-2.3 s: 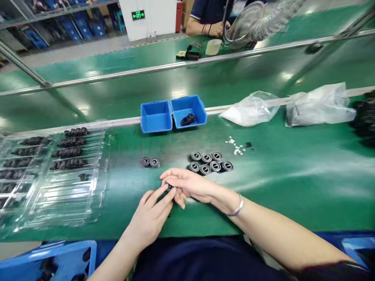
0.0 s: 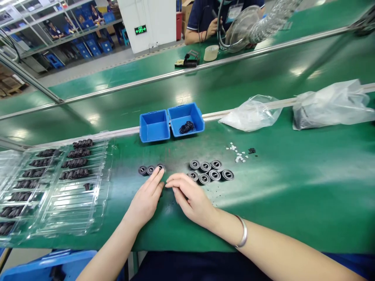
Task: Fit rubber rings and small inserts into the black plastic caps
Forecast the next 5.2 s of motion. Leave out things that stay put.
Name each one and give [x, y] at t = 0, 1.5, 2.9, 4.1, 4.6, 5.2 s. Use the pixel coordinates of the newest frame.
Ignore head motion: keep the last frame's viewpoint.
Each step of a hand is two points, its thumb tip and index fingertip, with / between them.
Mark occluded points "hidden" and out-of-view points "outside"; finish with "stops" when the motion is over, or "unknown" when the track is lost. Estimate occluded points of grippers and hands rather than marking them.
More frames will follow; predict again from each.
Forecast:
round black plastic cap: [193, 176] [167, 208] [171, 202] stops
left hand: [158, 190]/[168, 181] [152, 207]/[161, 199] [164, 226]/[174, 217] [164, 226]/[174, 216] [164, 225]/[176, 216] [164, 225]/[177, 216]
right hand: [176, 189]/[165, 187] [166, 200]/[172, 206] [166, 195]/[166, 197] [169, 190]/[164, 192] stops

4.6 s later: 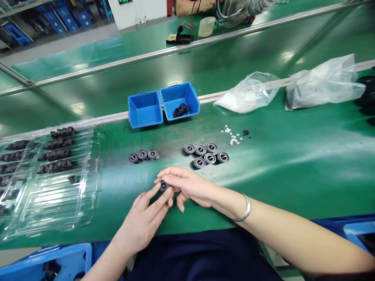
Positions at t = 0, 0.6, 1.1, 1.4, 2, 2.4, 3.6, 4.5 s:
round black plastic cap: [164, 186] [165, 186] [165, 185] [166, 186] [168, 165] [162, 152] stops
round black plastic cap: [189, 148] [189, 148] [189, 148] [189, 148] [189, 148] [189, 148] [168, 188] [166, 188]
left hand: [159, 212]/[171, 202] [159, 212]/[172, 202] [158, 214]/[170, 202] [157, 211]/[171, 200] [162, 189]/[170, 179] [159, 176]/[167, 168] [157, 191]/[162, 186] [151, 192]/[157, 186]
right hand: [163, 177]/[160, 179] [162, 179]/[160, 178] [164, 176]/[162, 177] [164, 180]/[163, 177] [181, 179]/[173, 174] [182, 179]/[169, 174] [166, 194]/[166, 192] [169, 181]/[174, 186]

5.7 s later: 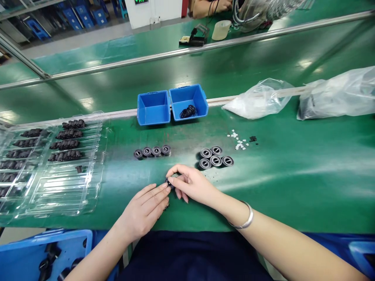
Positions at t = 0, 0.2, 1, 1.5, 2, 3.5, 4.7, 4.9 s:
right hand: [169, 178]/[168, 179] [165, 181]/[167, 182] [174, 183]/[165, 177] [169, 176]/[163, 180] [167, 176]/[165, 179] [171, 174]/[166, 175] [171, 177]/[169, 175] [177, 172]/[172, 167]

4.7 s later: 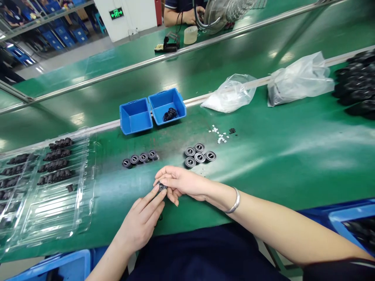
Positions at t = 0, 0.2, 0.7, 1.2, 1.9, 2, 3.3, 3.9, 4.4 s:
round black plastic cap: [162, 187] [161, 181] [161, 153] stops
round black plastic cap: [190, 162] [190, 162] [190, 162] [186, 163] [157, 193] [157, 193] [158, 187] stops
bunch of black rubber rings: hidden hidden hidden [144, 195] [141, 203] [140, 205] hidden hidden hidden
left hand: [152, 212]/[167, 203] [153, 210]/[167, 200] [161, 175]/[166, 171] [149, 190]/[154, 189] [146, 199]/[151, 194] [145, 200]/[152, 196] [144, 205]/[151, 199] [147, 208]/[154, 201] [153, 211]/[161, 203]
right hand: [159, 181]/[157, 179] [164, 175]/[159, 171] [167, 204]/[157, 202] [192, 173]/[180, 163] [152, 204]/[151, 200] [149, 203]/[152, 204] [158, 186]/[164, 190] [159, 184]/[163, 188] [154, 184]/[156, 183]

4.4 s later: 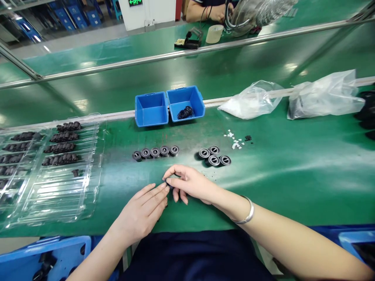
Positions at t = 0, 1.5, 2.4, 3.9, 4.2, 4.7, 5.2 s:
round black plastic cap: [168, 183] [172, 183] [173, 183] [136, 166] stops
round black plastic cap: [203, 153] [203, 153] [203, 153] [203, 153] [203, 153] [203, 154] [173, 186]
bunch of black rubber rings: hidden hidden hidden [142, 192] [141, 191] [146, 206] [152, 203]
left hand: [160, 207]/[169, 200] [164, 210]/[176, 200] [164, 209]/[175, 200] [134, 189]/[144, 181] [136, 188]/[144, 180] [149, 199]/[156, 198] [157, 197]/[163, 192]
right hand: [165, 180]/[166, 179] [170, 174]/[164, 180] [171, 173]/[168, 176] [172, 180]/[168, 183] [171, 182]/[168, 185] [206, 156]/[200, 149] [172, 195]/[169, 184]

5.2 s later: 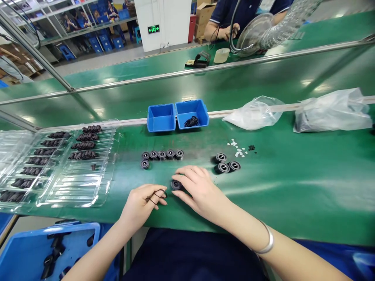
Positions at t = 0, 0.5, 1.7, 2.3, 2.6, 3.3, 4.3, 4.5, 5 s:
round black plastic cap: [176, 184] [175, 182] [176, 184] [177, 184] [175, 185] [174, 184] [173, 184] [169, 179] [153, 164]
bunch of black rubber rings: [156, 197] [157, 198] hidden hidden hidden hidden hidden hidden [157, 189]
left hand: [162, 192]/[167, 189] [162, 192]/[169, 188] [166, 206]/[175, 201] [167, 205]/[176, 202] [169, 207]/[178, 202] [168, 209]/[177, 204] [168, 208]/[180, 201] [164, 201]/[173, 196] [152, 185]/[161, 180]
right hand: [175, 192]/[173, 182] [175, 183]/[178, 187] [173, 179]/[174, 182] [179, 181]/[174, 178] [179, 182]/[173, 178] [172, 179]/[170, 181] [173, 178]/[169, 180] [174, 176]/[170, 174] [175, 181]/[171, 181]

